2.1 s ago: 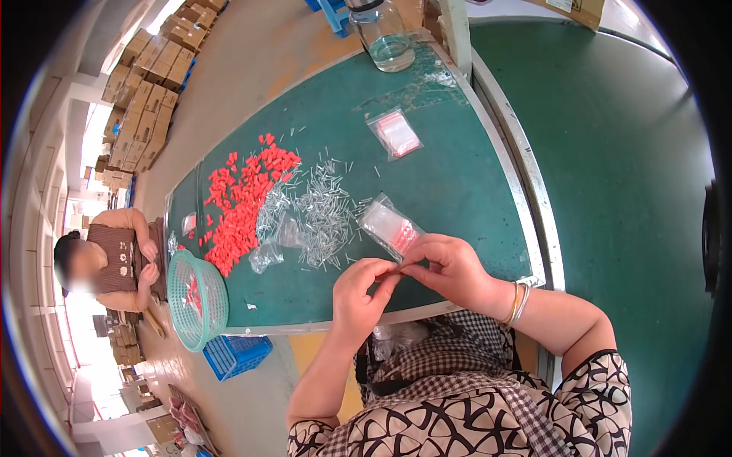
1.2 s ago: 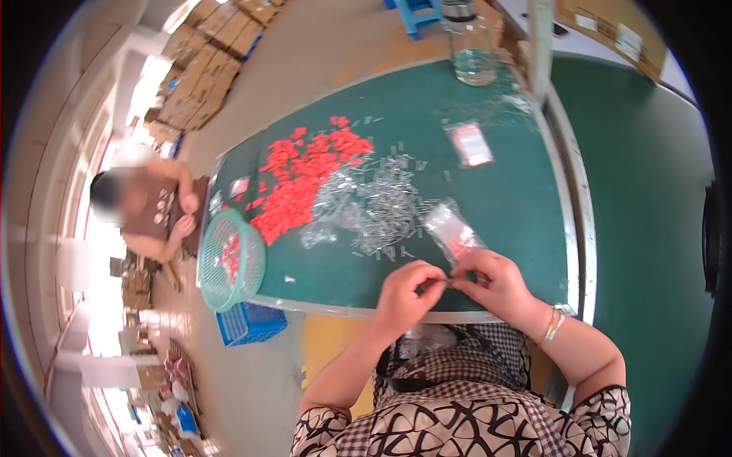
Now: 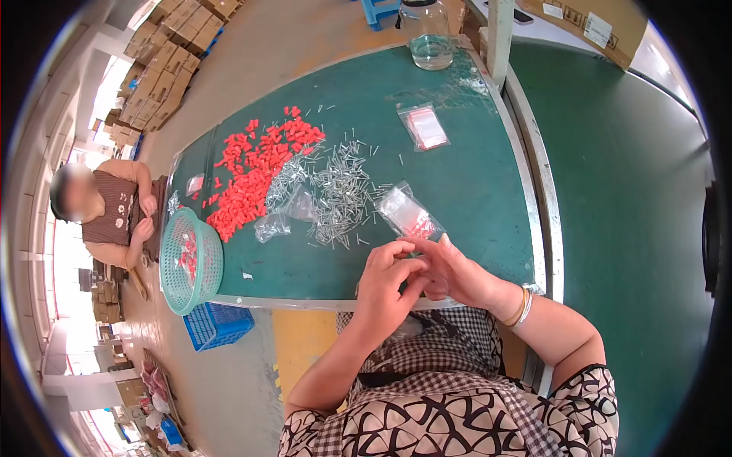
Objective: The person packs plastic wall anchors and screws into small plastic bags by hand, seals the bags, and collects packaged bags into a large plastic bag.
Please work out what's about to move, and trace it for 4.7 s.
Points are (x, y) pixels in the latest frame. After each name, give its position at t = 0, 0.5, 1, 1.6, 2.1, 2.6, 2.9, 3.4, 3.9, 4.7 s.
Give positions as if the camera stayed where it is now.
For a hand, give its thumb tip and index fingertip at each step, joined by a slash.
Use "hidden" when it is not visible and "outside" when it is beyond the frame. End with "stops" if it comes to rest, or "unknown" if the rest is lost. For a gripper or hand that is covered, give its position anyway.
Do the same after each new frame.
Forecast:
left hand: (423, 279)/(422, 261) (400, 270)/(397, 267) (397, 269)/(393, 267) (406, 278)/(402, 270) (400, 279)/(401, 273) (409, 280)/(407, 276) (401, 274)/(400, 273) (394, 269)/(388, 263) (405, 275)/(405, 273) (393, 293)/(398, 287)
right hand: (443, 228)/(395, 244) (416, 269)/(409, 259) (413, 276)/(405, 250) (413, 278)/(414, 273) (412, 282)/(415, 279) (412, 285)/(434, 285) (413, 272)/(414, 278) (416, 276)/(417, 271) (419, 278)/(421, 276) (404, 297)/(406, 294)

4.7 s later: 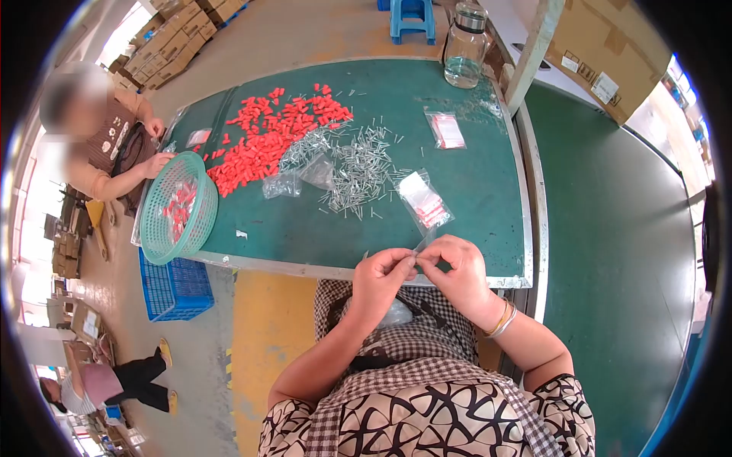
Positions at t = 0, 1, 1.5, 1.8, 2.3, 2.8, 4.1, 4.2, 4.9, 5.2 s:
small clear zip bag: (421, 248) (408, 273) (412, 276) (411, 270) (421, 276) (426, 269) (426, 262) (425, 261) (425, 260) (430, 250)
pinch of silver screws: hidden hidden hidden hidden hidden hidden (329, 198) (333, 201) (413, 254) (391, 259)
left hand: (409, 260)/(412, 256) (396, 269)/(396, 269) (397, 271)/(395, 270) (393, 279)/(404, 267) (404, 287)/(412, 277) (366, 247)/(369, 241) (319, 196)/(323, 196) (326, 201)/(329, 201) (408, 258)/(412, 251) (387, 258)/(390, 249)
right hand: (423, 261)/(425, 259) (411, 287)/(401, 254) (405, 289)/(405, 261) (407, 285)/(410, 257) (411, 293)/(409, 264) (415, 284)/(413, 263) (419, 276)/(417, 256) (419, 275)/(418, 255) (420, 277)/(419, 252) (423, 265)/(423, 242)

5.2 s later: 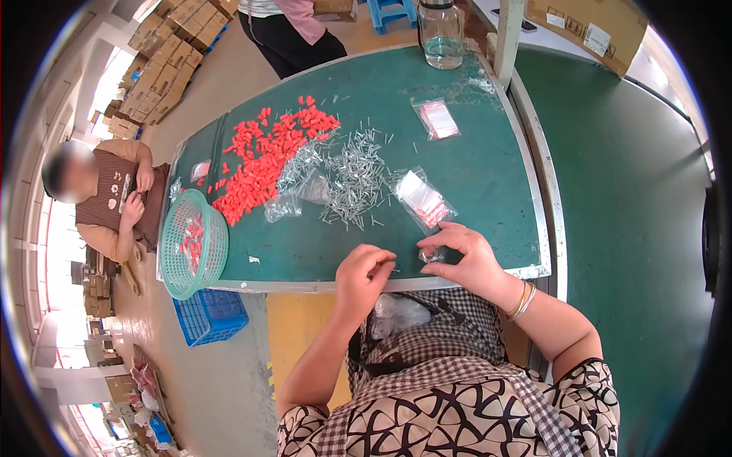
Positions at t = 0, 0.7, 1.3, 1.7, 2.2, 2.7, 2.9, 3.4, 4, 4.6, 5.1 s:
pinch of silver screws: (395, 268) (414, 262) hidden hidden hidden hidden hidden hidden hidden hidden hidden
red plastic wall anchor: hidden hidden hidden hidden hidden hidden hidden hidden (290, 149) (412, 229) (435, 240)
left hand: (391, 268)/(392, 259) (402, 272)/(405, 263) (413, 271)/(419, 260) (412, 273)/(422, 263) (332, 210)/(331, 203) (302, 138)/(301, 136) (304, 137)/(303, 135) (421, 249)/(424, 241) (287, 154)/(286, 151) (400, 232)/(404, 217) (432, 262)/(435, 242)
right hand: (426, 272)/(423, 248) (424, 274)/(417, 249) (426, 278)/(419, 245) (422, 282)/(419, 252) (425, 276)/(420, 251) (431, 269)/(424, 243) (433, 267)/(426, 239) (432, 267)/(427, 239) (431, 264)/(427, 239) (432, 261)/(429, 234) (434, 261)/(433, 236)

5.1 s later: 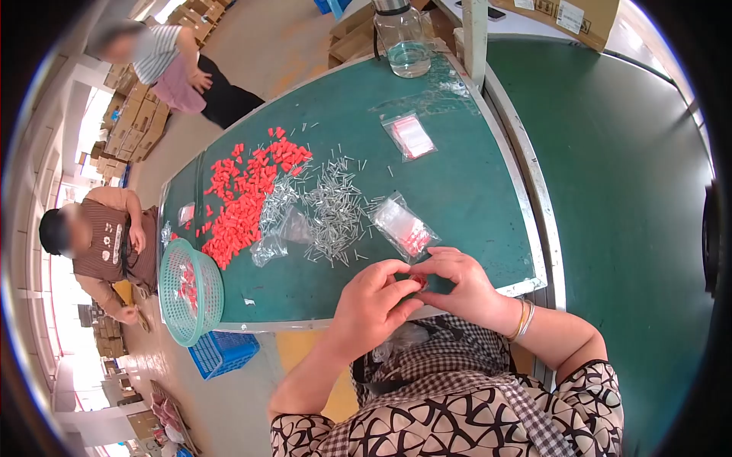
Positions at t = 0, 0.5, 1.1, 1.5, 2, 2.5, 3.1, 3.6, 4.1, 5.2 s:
small clear zip bag: (417, 282) (411, 273) (413, 284) (412, 289) (405, 292) hidden hidden hidden hidden hidden
left hand: (416, 301)/(416, 282) (402, 281)/(405, 272) (406, 286)/(407, 278) (401, 288)/(401, 283) (389, 295)/(389, 291) (224, 301)/(227, 293) (331, 296)/(333, 289) (385, 362)/(383, 355) (408, 351)/(409, 332) (362, 395)/(367, 381)
right hand: (419, 297)/(414, 273) (420, 292)/(416, 253) (422, 287)/(423, 280) (424, 288)/(424, 282) (422, 289)/(423, 285) (417, 295)/(416, 291) (406, 337)/(403, 336) (396, 371)/(396, 367) (406, 329)/(401, 313) (446, 346)/(443, 347)

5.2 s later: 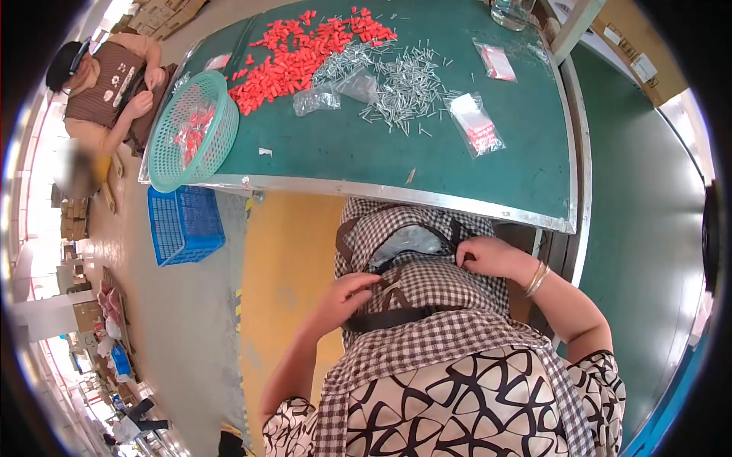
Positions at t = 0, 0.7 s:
left hand: (368, 291)/(376, 276) (468, 119)/(469, 106)
right hand: (467, 264)/(462, 265) (512, 173)/(512, 158)

